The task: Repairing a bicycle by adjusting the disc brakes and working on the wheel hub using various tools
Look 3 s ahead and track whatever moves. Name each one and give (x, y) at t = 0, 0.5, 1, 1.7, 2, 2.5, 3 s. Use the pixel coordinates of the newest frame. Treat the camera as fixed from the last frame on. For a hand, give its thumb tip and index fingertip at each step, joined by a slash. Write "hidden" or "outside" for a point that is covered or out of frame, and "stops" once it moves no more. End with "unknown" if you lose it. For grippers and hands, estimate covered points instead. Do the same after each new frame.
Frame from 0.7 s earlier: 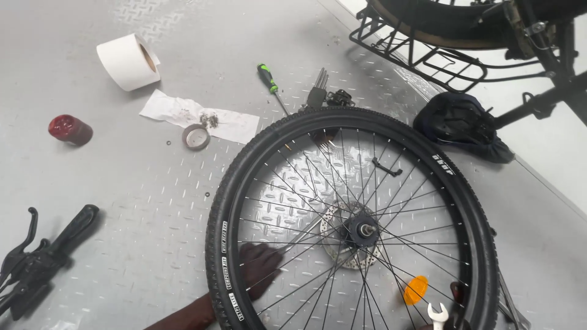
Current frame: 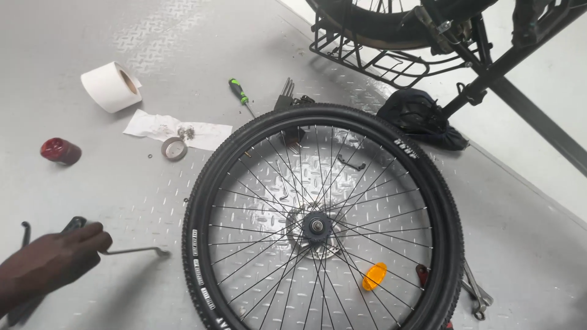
bicycle wheel with black tire: hidden (313, 235) (318, 229) (306, 225) (306, 228) (303, 217) (315, 211)
silver offset ring spanner: (127, 250) (189, 225) (264, 195) (252, 220) (274, 229) (272, 230) (272, 215)
open-end wrench: hidden outside outside (432, 276) (411, 270) (363, 300) outside
left hand: (97, 259)/(100, 256) (164, 174)/(176, 177) (264, 160)/(269, 164) (274, 184)/(280, 177) (286, 189)/(287, 187) (281, 186)/(291, 177) (244, 177)/(261, 184)

